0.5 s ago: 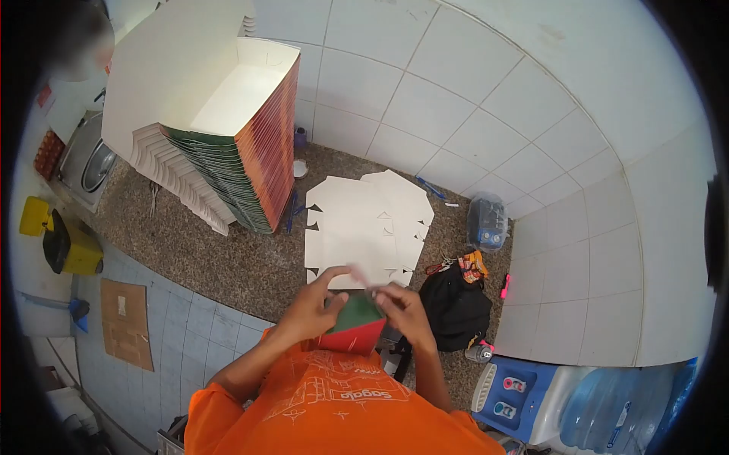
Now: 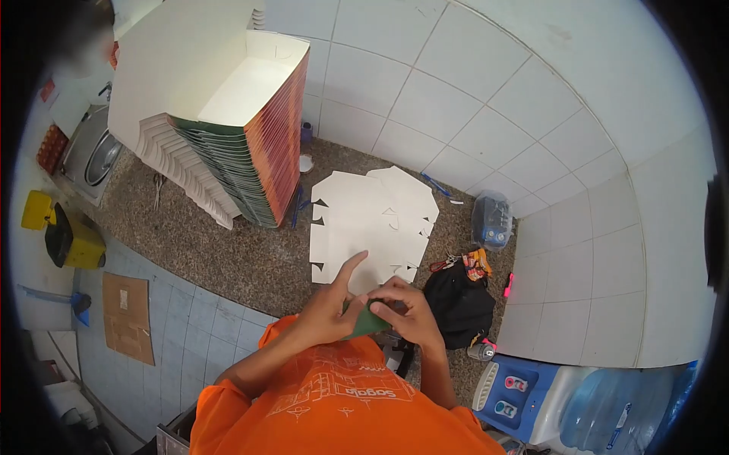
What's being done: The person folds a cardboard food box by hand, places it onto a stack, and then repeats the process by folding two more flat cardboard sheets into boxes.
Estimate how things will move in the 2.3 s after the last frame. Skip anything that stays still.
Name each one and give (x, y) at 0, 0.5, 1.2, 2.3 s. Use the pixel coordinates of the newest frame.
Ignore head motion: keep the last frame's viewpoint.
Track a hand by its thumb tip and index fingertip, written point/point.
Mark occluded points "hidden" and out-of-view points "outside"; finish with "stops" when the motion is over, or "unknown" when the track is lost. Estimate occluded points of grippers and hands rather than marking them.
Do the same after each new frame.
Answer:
red and green cardboard food box: (367, 317) (376, 261) (367, 323) (347, 234)
left hand: (360, 300)/(360, 253) (322, 299)/(340, 246) (357, 306)/(363, 315) (359, 238)/(372, 242)
right hand: (371, 313)/(375, 293) (440, 271)/(432, 257) (372, 314)/(364, 298) (367, 263)/(374, 251)

